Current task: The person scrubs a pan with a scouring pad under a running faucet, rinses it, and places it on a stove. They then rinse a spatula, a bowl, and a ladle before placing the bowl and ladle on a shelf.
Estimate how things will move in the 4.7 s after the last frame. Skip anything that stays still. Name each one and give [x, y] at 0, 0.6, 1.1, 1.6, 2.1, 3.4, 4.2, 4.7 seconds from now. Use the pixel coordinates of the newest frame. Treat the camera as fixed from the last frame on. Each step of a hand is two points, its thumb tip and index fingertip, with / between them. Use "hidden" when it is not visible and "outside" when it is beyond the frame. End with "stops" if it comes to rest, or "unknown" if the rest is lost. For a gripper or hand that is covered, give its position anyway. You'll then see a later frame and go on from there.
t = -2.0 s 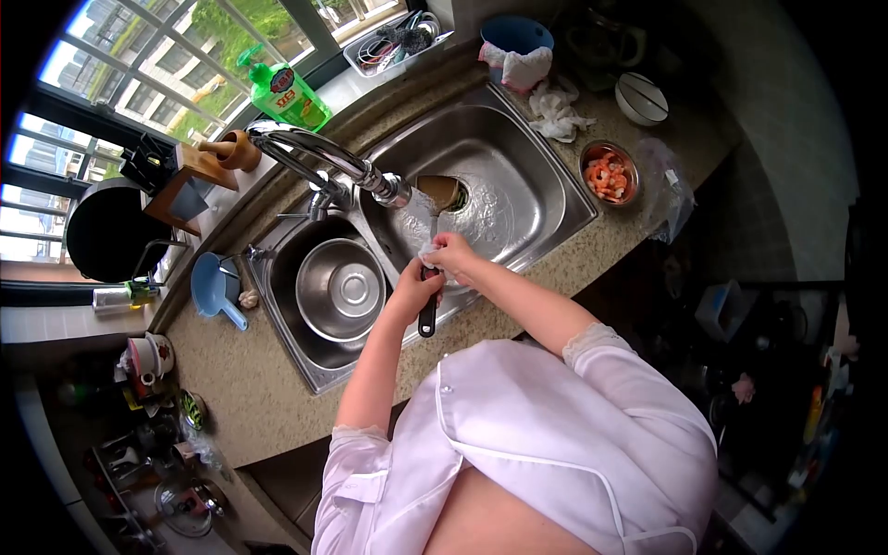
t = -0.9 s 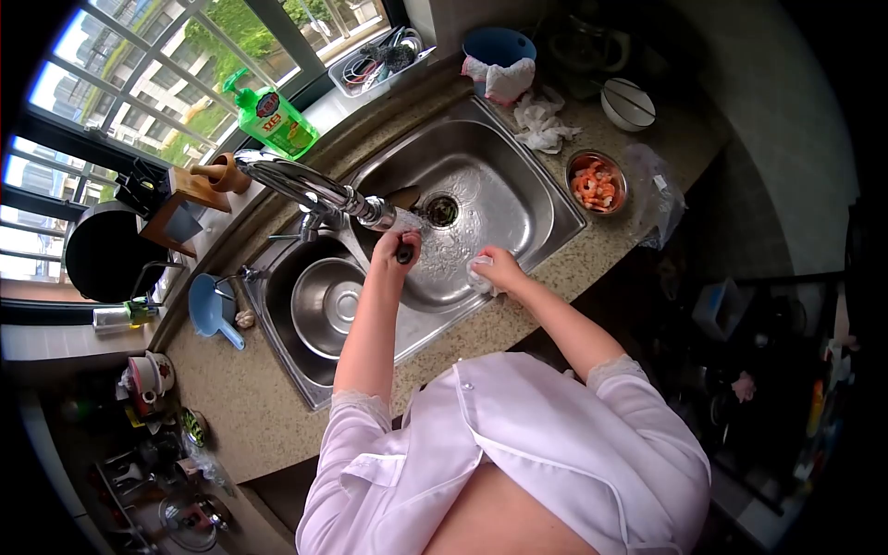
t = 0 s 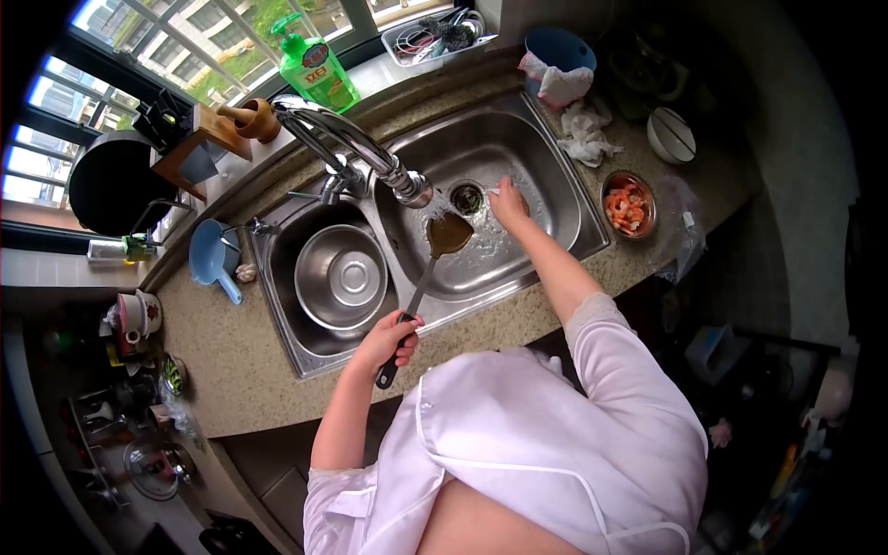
metal spatula with black handle: [420, 289] [432, 281] [423, 270] [418, 248] [428, 245] [437, 235] [429, 212] [449, 209]
white scouring cloth: [494, 193] [491, 195] [434, 203] [518, 229] [513, 262] [581, 239] stops
left hand: [420, 324]/[422, 324] [426, 329]/[423, 327] [401, 323]/[399, 303] [404, 305]/[397, 290] [430, 288]/[416, 278] [446, 246]/[446, 246] [419, 283]/[419, 268] [407, 287]/[412, 278]
right hand: [488, 192]/[498, 188] [488, 196]/[497, 186] [439, 208]/[445, 193] [519, 232]/[522, 220] [521, 266]/[518, 257] [487, 270]/[485, 264] [421, 201]/[414, 187] [480, 230]/[468, 219]

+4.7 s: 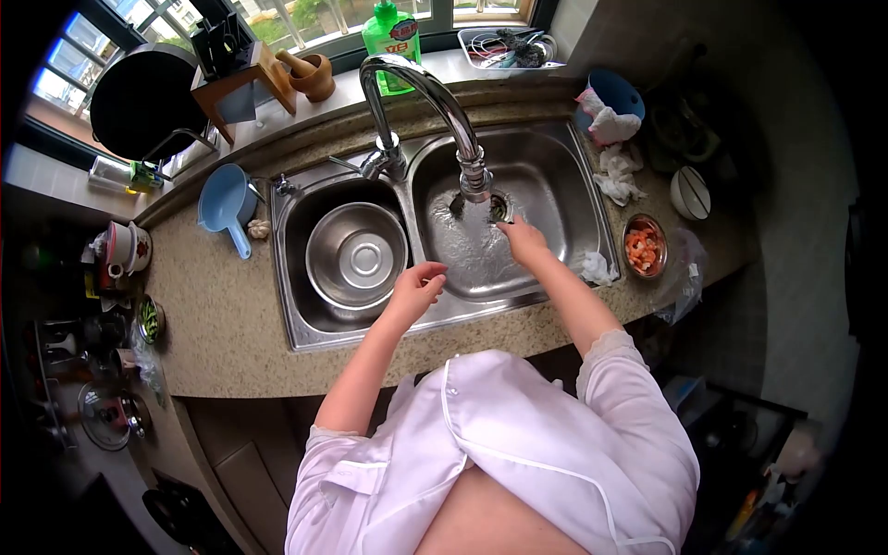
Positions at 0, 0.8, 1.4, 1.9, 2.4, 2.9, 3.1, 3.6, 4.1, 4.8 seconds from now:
metal spatula with black handle: [486, 212] [471, 207] [505, 262] [491, 248] [505, 266] [521, 269] [527, 257] [516, 257] [505, 297] [263, 497]
left hand: [440, 277]/[444, 269] [435, 276]/[441, 271] [382, 234]/[388, 229] [358, 166]/[334, 166] [358, 151]/[347, 152] [362, 163]/[337, 159] [382, 227]/[368, 215] [394, 335]/[392, 318] [356, 428]/[349, 413] [334, 538]/[329, 533]
right hand: [511, 239]/[501, 226] [465, 184]/[460, 189] [524, 278]/[520, 280] [529, 306]/[513, 271] [523, 310]/[516, 286] [544, 318]/[538, 288] [550, 313]/[545, 282] [552, 306]/[538, 276] [552, 324]/[538, 299] [294, 493]/[287, 487]

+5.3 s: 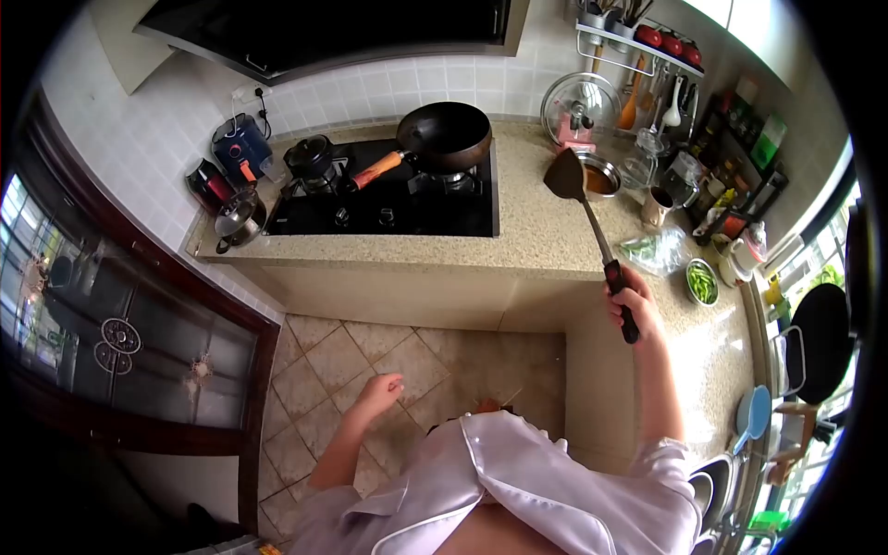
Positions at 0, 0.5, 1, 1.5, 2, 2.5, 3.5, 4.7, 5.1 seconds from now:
metal spatula with black handle: [598, 236] [458, 133] [461, 136] [459, 135] [475, 141] hidden hidden hidden hidden
large stainless steel bowl: [701, 493] [701, 493] [701, 493] [701, 493] [701, 493] [701, 493] [684, 509] outside outside
left hand: [402, 387]/[401, 378] [358, 228]/[360, 226] [355, 163]/[359, 164] [333, 164]/[349, 167] [448, 215]/[455, 225] [566, 371]/[570, 374] [679, 497]/[673, 493] outside outside
right hand: [617, 300]/[610, 272] [488, 144]/[483, 128] [502, 145]/[497, 138] [502, 153]/[497, 140] [524, 294]/[534, 285] [547, 473]/[555, 469] outside outside outside

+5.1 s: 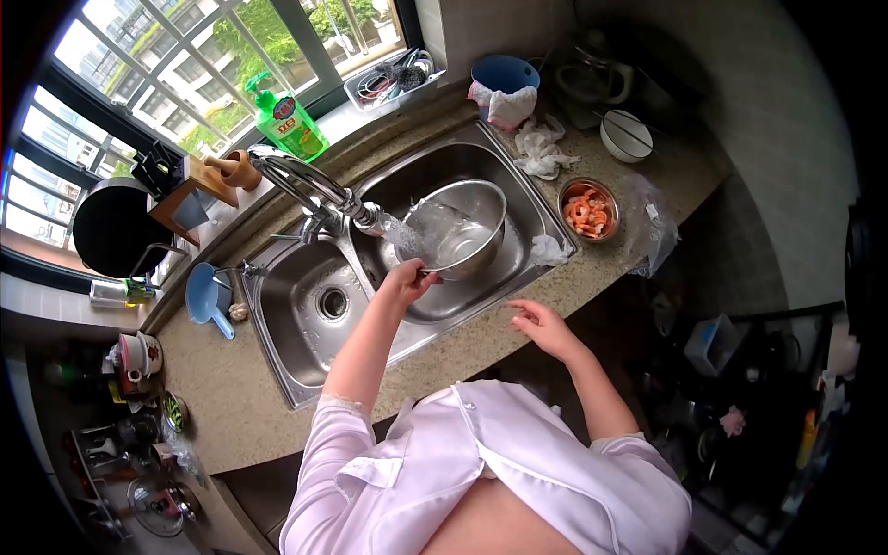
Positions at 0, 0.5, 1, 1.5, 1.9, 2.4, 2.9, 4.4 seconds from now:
large stainless steel bowl: [452, 230] [432, 234] [416, 235] [430, 211] [399, 246] [404, 260] [394, 239] [409, 227]
left hand: [421, 264]/[430, 268] [408, 263]/[410, 265] [381, 278]/[382, 269] [395, 241]/[417, 243] [376, 244]/[389, 237] [349, 254]/[375, 255] [366, 239]/[384, 233] [357, 252]/[359, 240]
right hand: [515, 321]/[510, 307] [492, 316]/[487, 302] [452, 267]/[451, 267] [474, 242]/[482, 198] [425, 296]/[422, 258] [403, 197]/[401, 204] [395, 251]/[403, 227] [441, 261]/[439, 257]

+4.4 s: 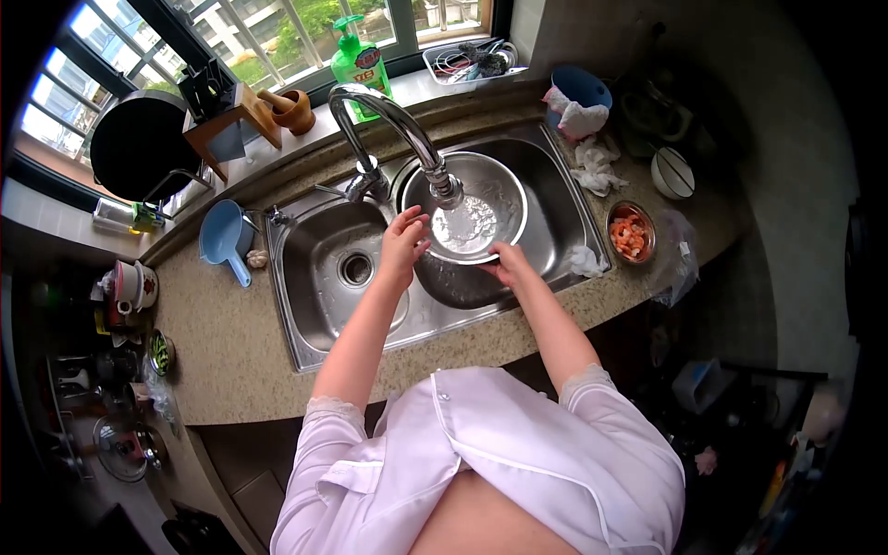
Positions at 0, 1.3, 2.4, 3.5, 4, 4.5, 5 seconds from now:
large stainless steel bowl: [463, 208] [484, 239] [333, 275] [402, 267] [406, 269] [409, 275] [340, 268]
curved chrome faucet spout: [387, 110] [384, 105] [272, 128] [290, 137] [278, 123] [287, 132] [301, 151]
left hand: [419, 221]/[420, 209] [465, 194]/[443, 187] [263, 238]/[255, 221] [295, 255]/[277, 232] [269, 228]/[252, 204] [281, 242]/[262, 220] [302, 258]/[286, 247]
right hand: [489, 248]/[486, 244] [519, 276]/[516, 260] [388, 309]/[379, 272] [450, 309]/[466, 263] [452, 309]/[468, 265] [452, 317]/[472, 276] [374, 294]/[376, 280]

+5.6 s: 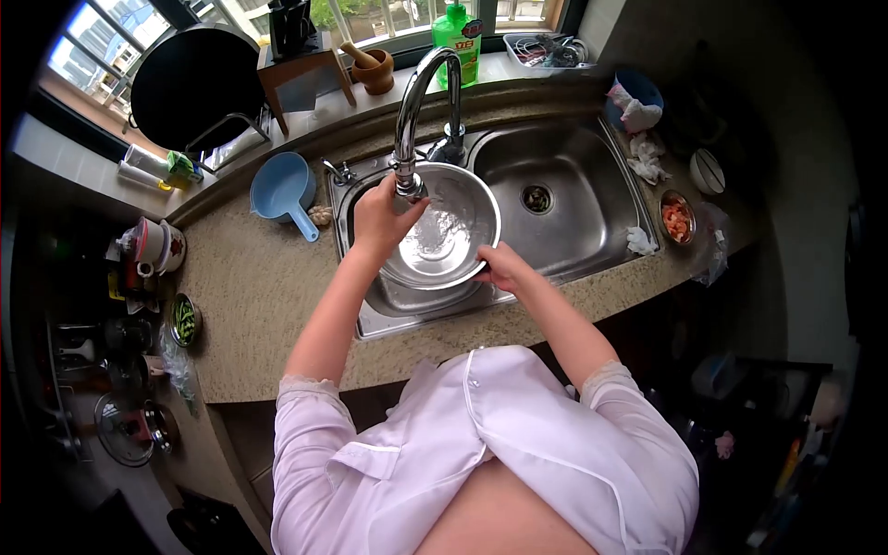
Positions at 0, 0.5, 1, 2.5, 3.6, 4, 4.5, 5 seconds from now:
large stainless steel bowl: [437, 226] [556, 208] [587, 203] [592, 193] [627, 237] [615, 320] [638, 391] [643, 336]
blue plastic ladle: [283, 189] [283, 189] [283, 189] [278, 188] [426, 251] [591, 308] [635, 387] [592, 298]
curved chrome faucet spout: [416, 86] [497, 85] [506, 69] stops
left hand: [425, 202]/[409, 186] [526, 199]/[513, 176] [449, 228]/[445, 211] [291, 221]/[302, 220] [380, 320]/[383, 332] [515, 345]/[508, 358] [590, 410]/[584, 420] [530, 351]/[529, 363]
right hand: [475, 255]/[468, 249] [584, 251]/[579, 237] [619, 234]/[637, 196] [628, 240]/[645, 197] [639, 293]/[656, 280] [617, 366]/[615, 351] [634, 434]/[633, 426] [643, 381]/[639, 369]

